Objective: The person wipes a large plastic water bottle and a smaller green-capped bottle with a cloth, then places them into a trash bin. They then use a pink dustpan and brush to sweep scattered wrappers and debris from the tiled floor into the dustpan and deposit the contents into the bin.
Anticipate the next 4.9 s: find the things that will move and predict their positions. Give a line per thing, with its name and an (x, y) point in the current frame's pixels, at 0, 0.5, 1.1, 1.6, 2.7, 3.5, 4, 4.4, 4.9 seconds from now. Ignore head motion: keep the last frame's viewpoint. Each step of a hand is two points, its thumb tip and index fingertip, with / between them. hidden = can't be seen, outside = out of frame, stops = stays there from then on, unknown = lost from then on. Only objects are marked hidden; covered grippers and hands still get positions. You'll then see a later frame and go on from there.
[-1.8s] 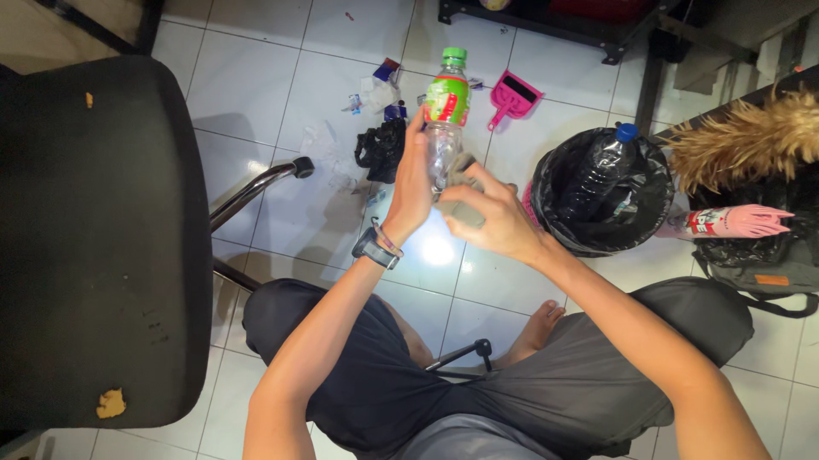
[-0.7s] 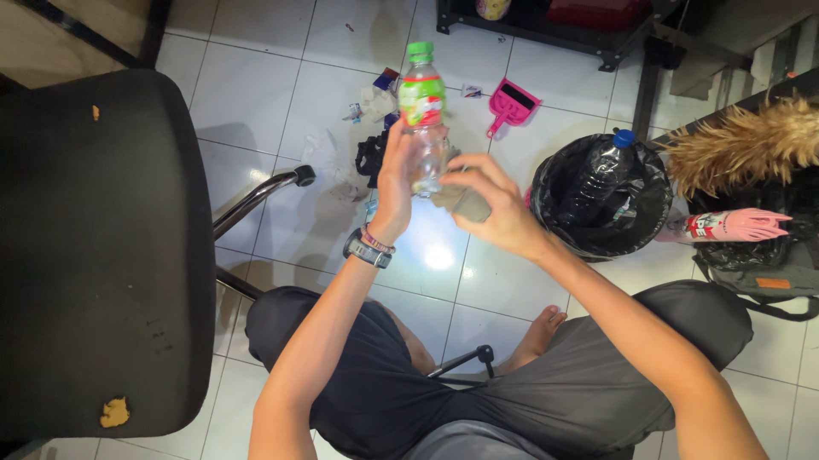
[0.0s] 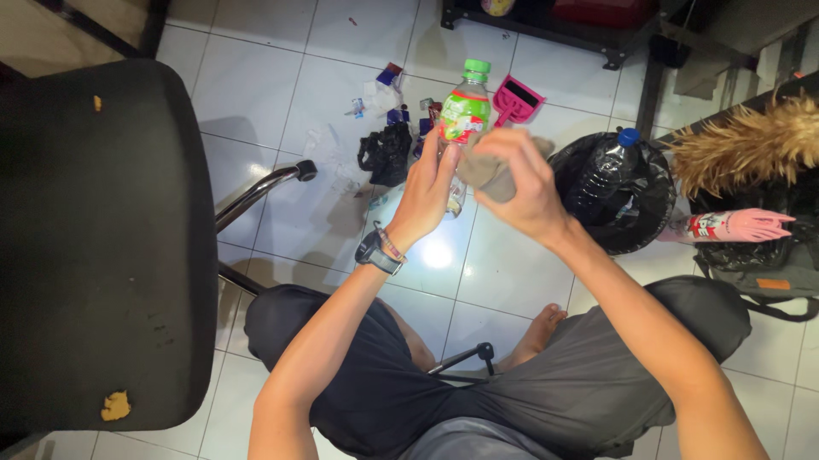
small green-capped plastic bottle: (461, 137) (452, 134) (442, 134) (455, 148) (420, 149) (430, 143) (441, 153) (443, 156) (430, 145)
grey-brown cloth: (494, 169) (472, 201) (469, 201) (499, 146) (441, 219) (446, 227) (461, 201) (486, 166) (456, 183)
left hand: (451, 149)/(448, 125) (437, 140)/(446, 125) (427, 144)/(448, 139) (434, 155)/(446, 130) (397, 148)/(425, 149) (404, 142)/(434, 143) (414, 146)/(449, 141) (434, 153)/(451, 143) (409, 143)/(427, 124)
right hand: (475, 195)/(478, 158) (457, 227)/(450, 193) (454, 213)/(460, 180) (481, 167)/(500, 112) (435, 244)/(421, 208) (441, 250)/(428, 220) (457, 217)/(445, 186) (473, 179)/(479, 139) (452, 203)/(448, 164)

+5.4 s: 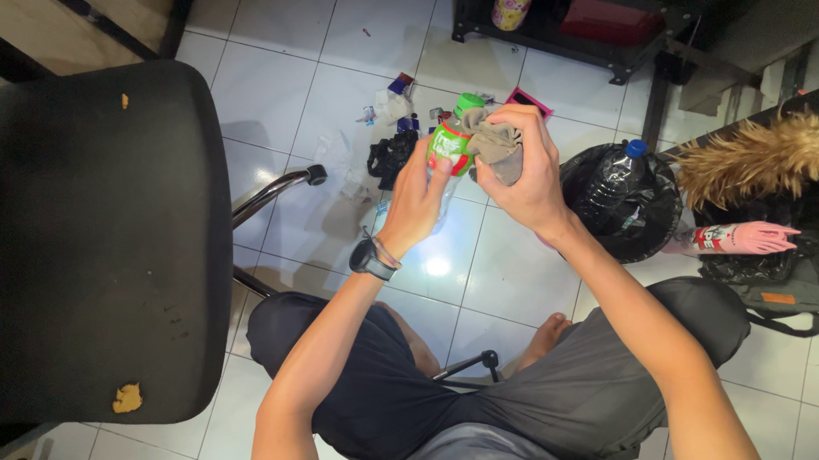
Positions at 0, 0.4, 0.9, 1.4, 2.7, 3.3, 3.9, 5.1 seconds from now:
small green-capped plastic bottle: (449, 156) (456, 149) (444, 145) (453, 166) (446, 159) (410, 150) (460, 147) (595, 198)
grey-brown cloth: (495, 146) (505, 158) (486, 169) (503, 131) (489, 161) (463, 189) (511, 187) (723, 174)
left hand: (451, 158)/(440, 132) (472, 170)/(445, 106) (447, 145)/(434, 110) (431, 153)/(455, 133) (415, 145)/(449, 143) (410, 145)/(419, 122) (432, 135)/(469, 125) (606, 208)/(604, 155)
right hand: (481, 160)/(495, 121) (490, 165)/(507, 130) (473, 179)/(483, 144) (489, 148)/(507, 109) (476, 174)/(486, 138) (451, 195)/(459, 164) (501, 175)/(500, 155) (755, 169)/(772, 127)

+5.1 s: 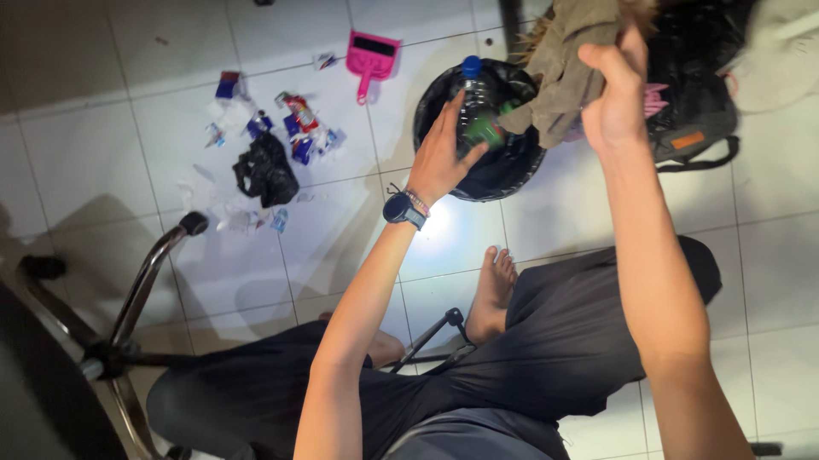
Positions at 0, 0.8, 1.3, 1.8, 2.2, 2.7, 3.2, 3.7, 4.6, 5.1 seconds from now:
small green-capped plastic bottle: (481, 129) (476, 160) stops
grey-brown cloth: (566, 70) (502, 35) outside hidden hidden hidden hidden hidden hidden hidden
crumpled black plastic bag: (266, 171) (266, 171) (266, 171) (266, 171) (266, 171) (266, 171) (251, 144) (304, 115) hidden hidden
left hand: (485, 143)/(459, 90) (479, 79)/(460, 9) outside (385, 6)/(376, 5) (323, 151)/(324, 148) (308, 174)/(307, 173) (288, 174)/(282, 163) (337, 144)/(302, 121) (387, 138)/(392, 130) (348, 149)/(358, 152)
right hand: (590, 55)/(592, 0) (492, 48)/outside outside outside (357, 70)/(358, 71) (359, 111)/(359, 104) (302, 164)/(292, 123) (348, 121)/(344, 100) (462, 144)/(456, 137) (371, 92)/(373, 71)

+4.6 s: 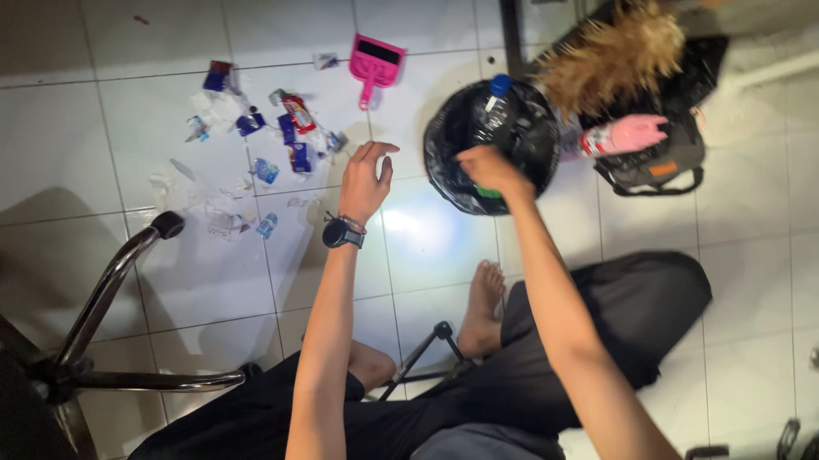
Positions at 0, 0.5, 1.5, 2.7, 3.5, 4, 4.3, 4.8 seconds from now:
small pink dustpan: (375, 64) (375, 64) (303, 169) (229, 266) (243, 254) (246, 241) stops
pink hand brush with black bristles: (377, 57) (377, 57) (270, 167) (158, 166) (186, 183) (187, 214) (189, 178) (184, 205)
white paper and clear plastic scraps: (195, 198) (195, 198) (195, 198) (195, 198) (221, 210) (215, 232) (205, 224) (242, 233)
left hand: (388, 159)/(395, 151) (339, 162)/(349, 165) (325, 203)/(317, 194) (249, 286)/(239, 287) (250, 277)/(230, 278) (251, 259)/(233, 259) stops
right hand: (461, 163)/(455, 155) (364, 99)/(367, 77) (323, 212)/(307, 191) (188, 148)/(188, 150) (226, 190)/(216, 184) (233, 220)/(221, 215) (241, 184)/(228, 175) (236, 207)/(224, 201)

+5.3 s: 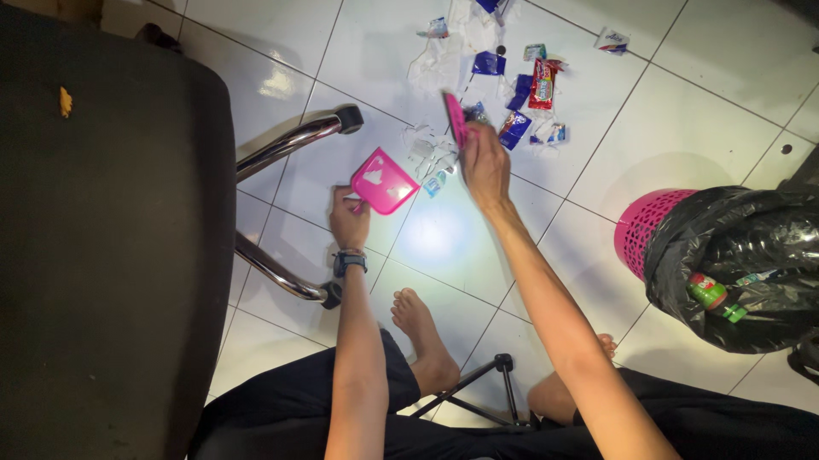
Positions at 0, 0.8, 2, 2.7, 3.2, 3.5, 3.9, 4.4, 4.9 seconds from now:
small pink dustpan: (384, 181) (384, 163) (378, 168) (378, 167) (371, 179) (372, 180) (366, 180) stops
pink hand brush with black bristles: (456, 119) (432, 128) (426, 111) (403, 132) (413, 169) (435, 164) (403, 168) (390, 176) (386, 126)
white paper and clear plastic scraps: (389, 178) (389, 155) (376, 170) (378, 172) (373, 185) (374, 184) (369, 182) (362, 181) (362, 180)
small light-blue wrapper: (434, 184) (434, 184) (434, 184) (434, 184) (434, 184) (434, 184) (405, 193) (368, 168) (362, 168)
left hand: (366, 201)/(352, 189) (366, 183)/(354, 169) (359, 186)/(347, 173) (362, 188)/(349, 176) (350, 196)/(341, 182) (348, 195)/(342, 180) (340, 192)/(337, 175) stops
right hand: (470, 135)/(468, 128) (458, 130)/(452, 126) (448, 130)/(443, 120) (432, 146)/(424, 137) (437, 176)/(433, 164) (454, 174)/(450, 166) (425, 182)/(423, 169) (410, 178)/(408, 170) (394, 146)/(392, 135)

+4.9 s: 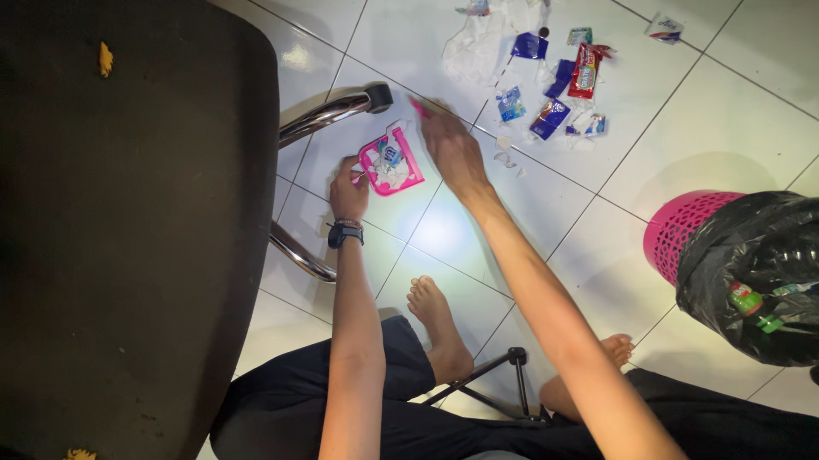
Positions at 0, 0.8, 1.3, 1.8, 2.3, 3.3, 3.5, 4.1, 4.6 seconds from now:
small pink dustpan: (390, 162) (391, 164) (393, 166) (366, 176) (373, 177) (627, 174) (727, 211) (765, 237) (777, 247)
pink hand brush with black bristles: (421, 111) (424, 155) (426, 154) (439, 162) (419, 160) (742, 183) outside outside (810, 276)
white paper and clear plastic scraps: (390, 167) (391, 169) (393, 171) (365, 181) (372, 183) (618, 177) (717, 214) (760, 245) hidden
small light-blue wrapper: (390, 155) (388, 160) (388, 159) (368, 169) (372, 171) (775, 255) outside outside hidden
left hand: (365, 177)/(359, 160) (367, 179)/(362, 161) (369, 181)/(363, 164) (340, 188)/(336, 168) (345, 188)/(344, 169) (580, 185)/(578, 160) (674, 216)/(675, 188) (730, 235)/(750, 211) (744, 243)/(770, 220)
right hand: (428, 134)/(427, 122) (437, 180)/(427, 170) (433, 163)/(426, 156) (453, 164)/(450, 152) (441, 172)/(436, 166) (805, 215)/(797, 208) outside outside outside

